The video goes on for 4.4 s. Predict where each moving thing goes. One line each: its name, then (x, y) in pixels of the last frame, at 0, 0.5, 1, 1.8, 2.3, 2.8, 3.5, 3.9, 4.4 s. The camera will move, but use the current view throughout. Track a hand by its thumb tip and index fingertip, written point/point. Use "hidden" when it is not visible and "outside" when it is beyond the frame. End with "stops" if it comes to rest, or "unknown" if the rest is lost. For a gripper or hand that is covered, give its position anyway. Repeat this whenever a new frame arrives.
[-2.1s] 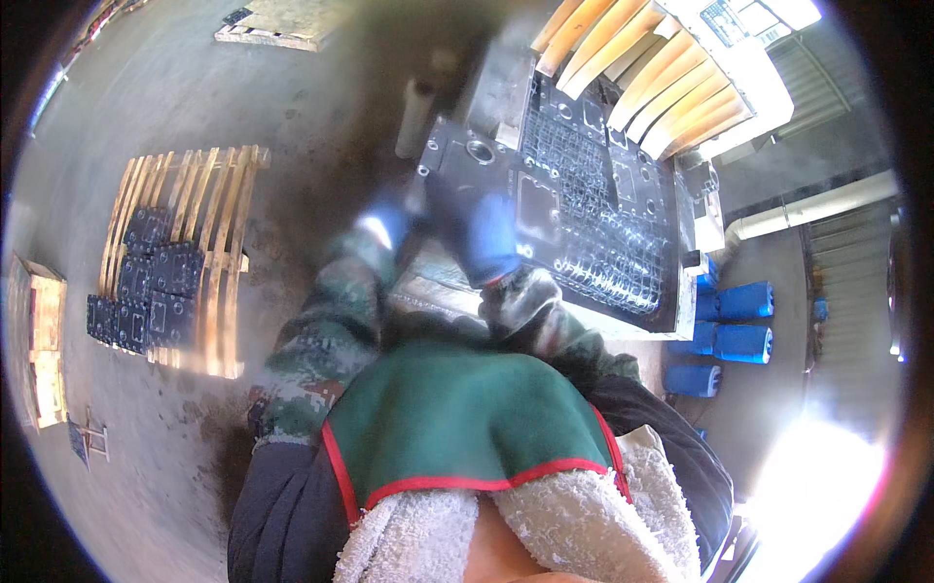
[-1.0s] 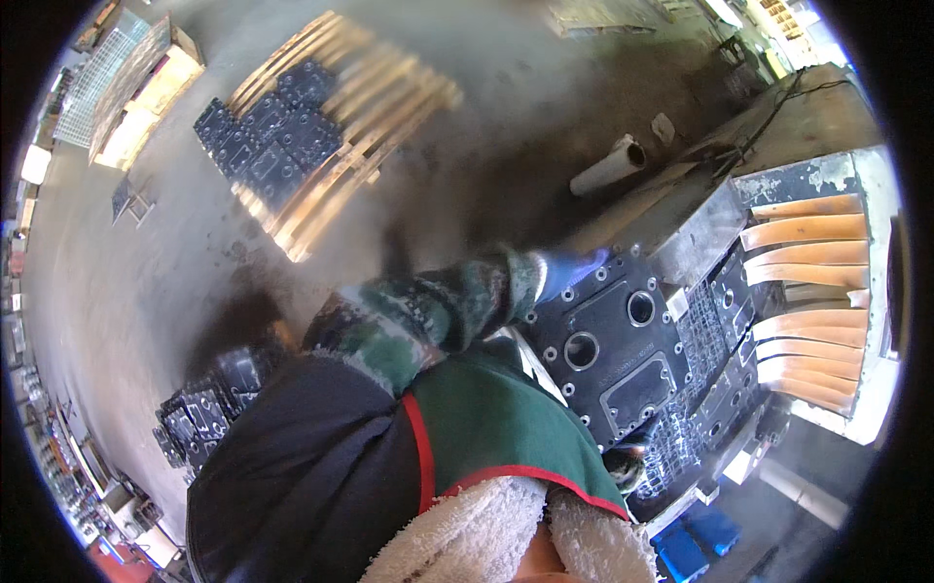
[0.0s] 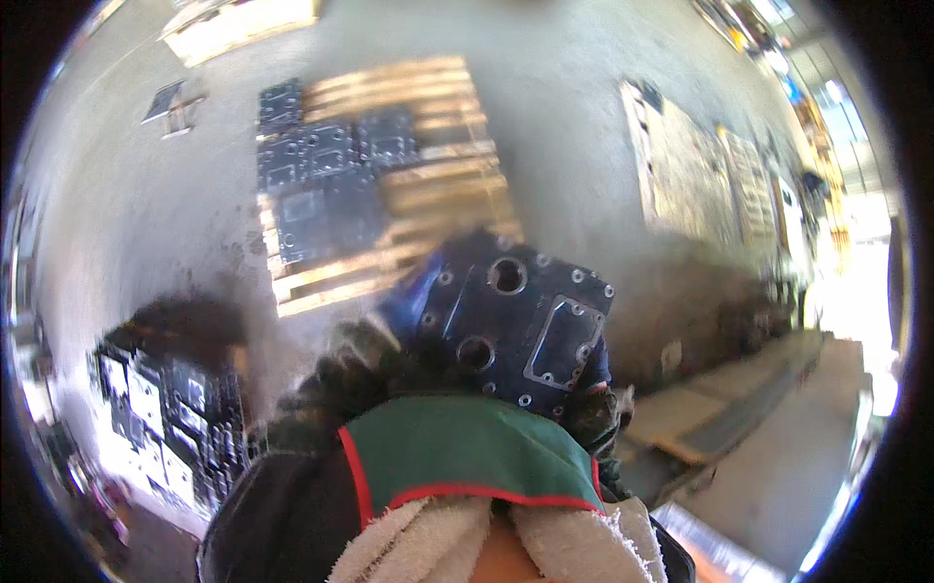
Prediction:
black metal cover plate: (514, 324) (457, 222) (459, 209) (406, 190) (392, 285) stops
left hand: (432, 265)/(445, 252) (399, 270)/(408, 259) (440, 264)/(442, 261) (419, 241)/(420, 240) (451, 258)/(452, 252) (435, 295)/(444, 272) (231, 474)/(259, 467) (313, 567)/(332, 562) outside
right hand: (588, 319)/(567, 307) (521, 198)/(505, 212) (482, 184)/(480, 198) (418, 186)/(406, 161) (451, 183)/(441, 199) (382, 279)/(368, 298) (220, 545)/(249, 557) outside unknown

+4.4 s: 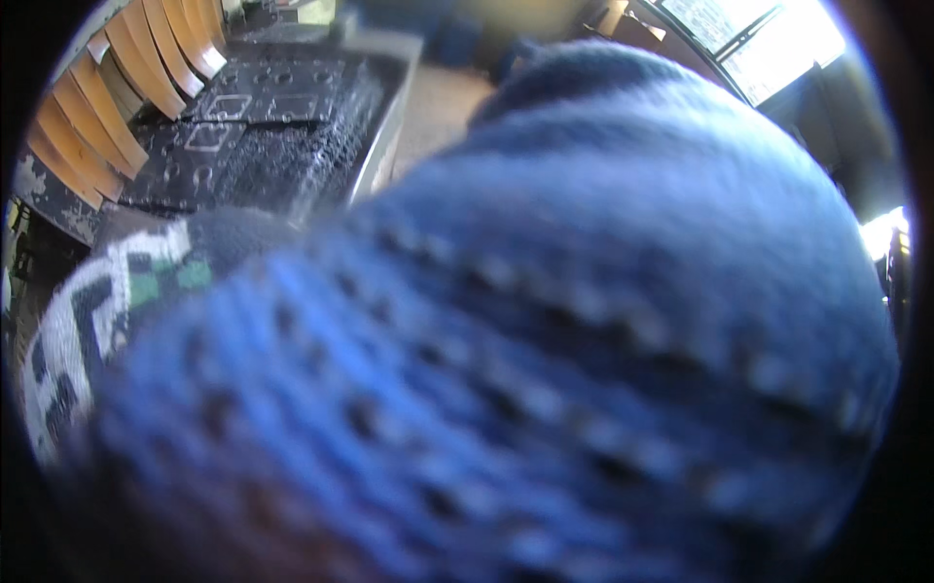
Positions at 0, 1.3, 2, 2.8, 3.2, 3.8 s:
black metal cover plate: (299, 90) (299, 90) (299, 90) (289, 102) (255, 137) (233, 330)
left hand: (499, 433)/(467, 390) (268, 266)/(227, 222) (343, 172)/(290, 148) (296, 379)/(247, 404) (286, 313)/(263, 307) (242, 373)/(238, 374)

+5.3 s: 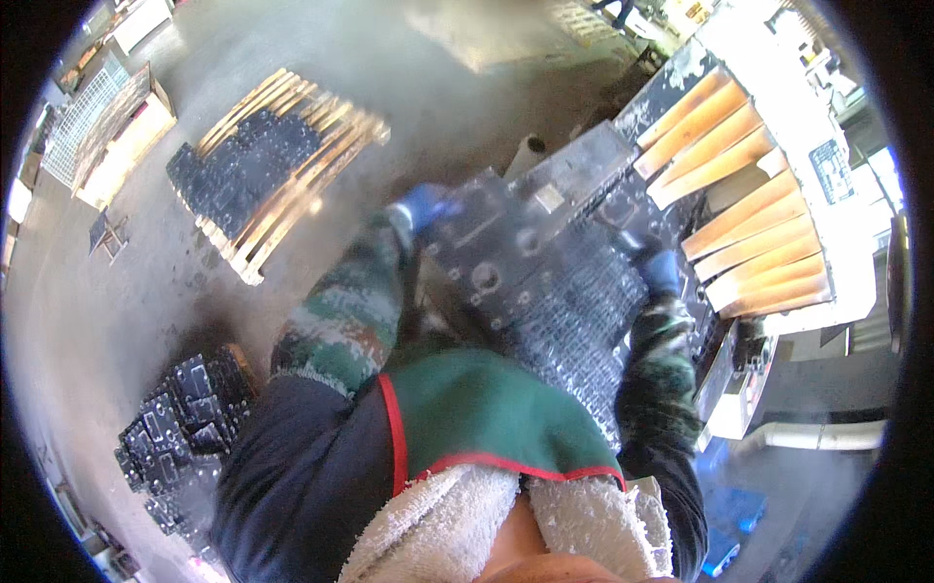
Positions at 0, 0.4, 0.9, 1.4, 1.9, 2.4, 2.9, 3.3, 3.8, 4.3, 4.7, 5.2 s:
black metal cover plate: (628, 226) (622, 218) (511, 252) (492, 256) (486, 257) (504, 254) (502, 272) hidden hidden hidden hidden hidden
black metal cover plate: (660, 333) (660, 333) (660, 333) (660, 333) (656, 359) (660, 342) (499, 196) (488, 220) (509, 238) (504, 247) (506, 237) (507, 236)
left hand: (458, 211)/(455, 204) (465, 214)/(464, 212) (454, 223)/(461, 217) (462, 215)/(462, 210) (452, 202)/(442, 207) (468, 205)/(460, 206) (470, 210)/(465, 213) (465, 214)/(468, 217) (454, 206)/(453, 210) (443, 202)/(439, 203) (445, 203)/(440, 203) (441, 206)/(428, 195)
right hand: (629, 249)/(632, 234) (633, 217)/(628, 196) (459, 251)/(465, 218) (600, 361)/(628, 350) (636, 378)/(633, 385) (674, 348)/(670, 342) (547, 272)/(547, 236) (493, 296)/(520, 269) (594, 324)/(612, 318) (603, 300)/(623, 277) (595, 278)/(607, 267) (606, 190)/(631, 186)

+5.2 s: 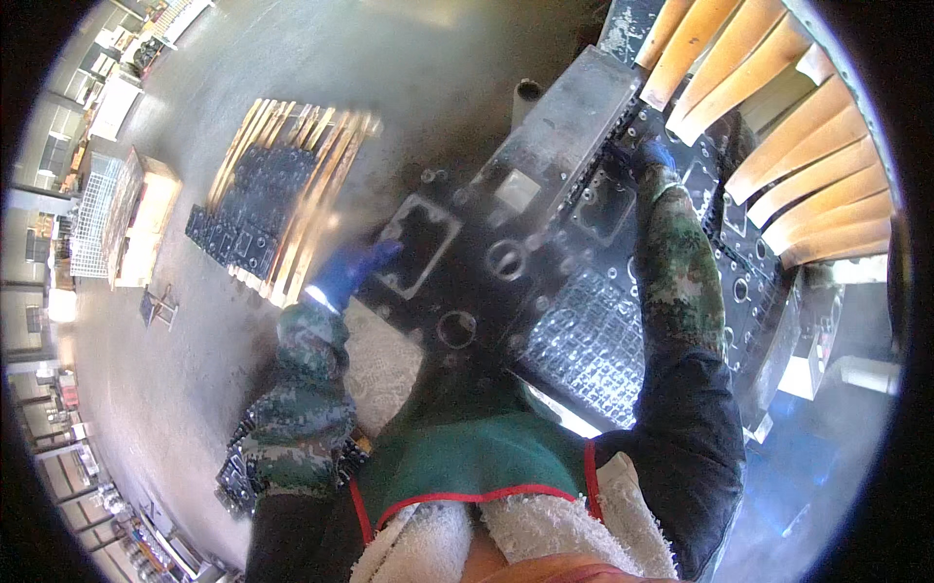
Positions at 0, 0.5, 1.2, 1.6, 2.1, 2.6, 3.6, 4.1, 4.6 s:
black metal cover plate: (460, 274) (462, 267) (462, 259) (473, 255) hidden hidden hidden hidden hidden
black metal cover plate: (616, 216) (613, 214) (697, 180) (329, 223) (351, 257) (448, 257) (466, 255) (470, 250) (466, 235)
left hand: (393, 243)/(387, 224) (395, 241)/(396, 222) (422, 228)/(432, 216) (435, 210)/(458, 218) (405, 187)/(454, 200) (407, 187)/(441, 194) (406, 195)/(423, 185) (399, 168)/(429, 189) (348, 173)/(358, 145)
right hand: (614, 137)/(646, 121) (615, 148)/(653, 140) (787, 149)/(773, 137) (474, 193)/(469, 148) (414, 278)/(448, 228) (584, 286)/(574, 284) (587, 281)/(569, 262) (566, 296)/(582, 281) (605, 306)/(616, 266)

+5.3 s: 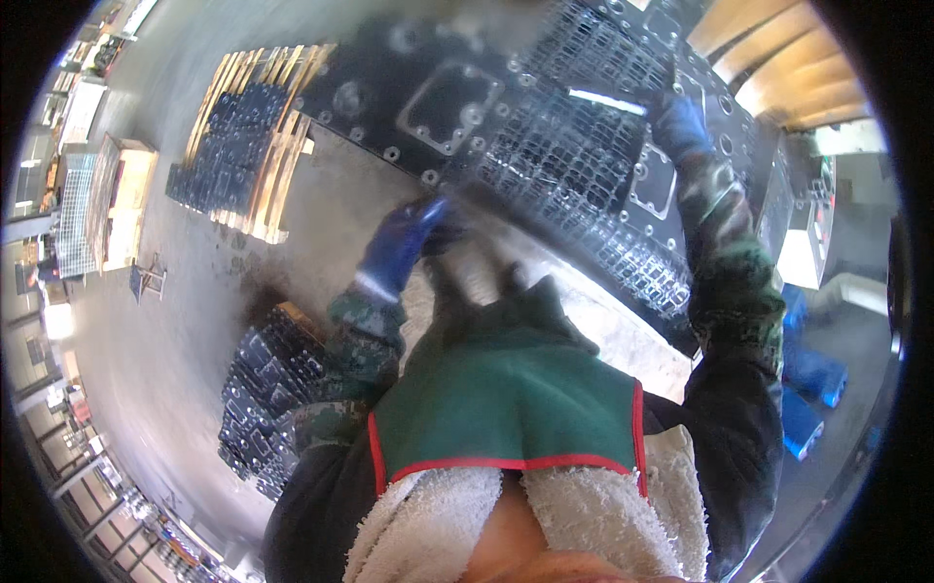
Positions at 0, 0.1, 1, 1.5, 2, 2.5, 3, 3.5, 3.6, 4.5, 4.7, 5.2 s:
black metal cover plate: (610, 99) (609, 104) (731, 209) (156, 278) (172, 304) (164, 226) (178, 196) (203, 187) (204, 186) (221, 180) stops
black metal cover plate: (664, 189) (664, 189) (664, 189) (693, 144) (471, 286) (299, 179) (216, 131) (204, 139) stops
left hand: (432, 204)/(451, 206) (456, 207)/(475, 214) (554, 268)/(519, 148) (184, 339)/(164, 329) (208, 306)/(207, 294) (190, 263)/(191, 257) (192, 228)/(197, 227) (206, 222)/(212, 216) (207, 218)/(214, 213) (230, 197)/(219, 189) (231, 195)/(218, 189) (222, 213)/(225, 208)
right hand: (641, 109)/(639, 106) (658, 103)/(654, 98) (668, 263)/(676, 229) (701, 230)/(705, 211) (529, 313)/(542, 317) (343, 188)/(347, 189) (247, 133)/(255, 132) (247, 186)/(251, 191) (247, 188)/(250, 193) (258, 202)/(264, 195) (254, 199)/(262, 191) (242, 182)/(249, 178)

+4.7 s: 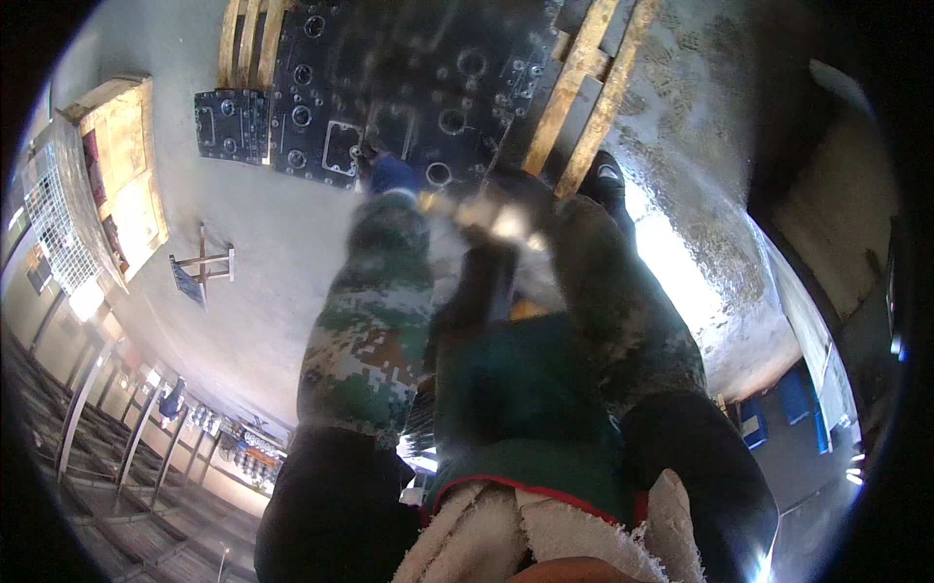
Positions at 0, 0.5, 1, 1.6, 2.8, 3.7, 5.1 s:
black metal cover plate: hidden hidden hidden (868, 411) hidden hidden outside
left hand: (423, 156)/(372, 139) (500, 262)/(485, 234) (851, 271)/(848, 231) unknown
right hand: (514, 181)/(520, 157) (735, 359)/(727, 328) (812, 396)/(819, 380) (865, 395)/(860, 381) unknown

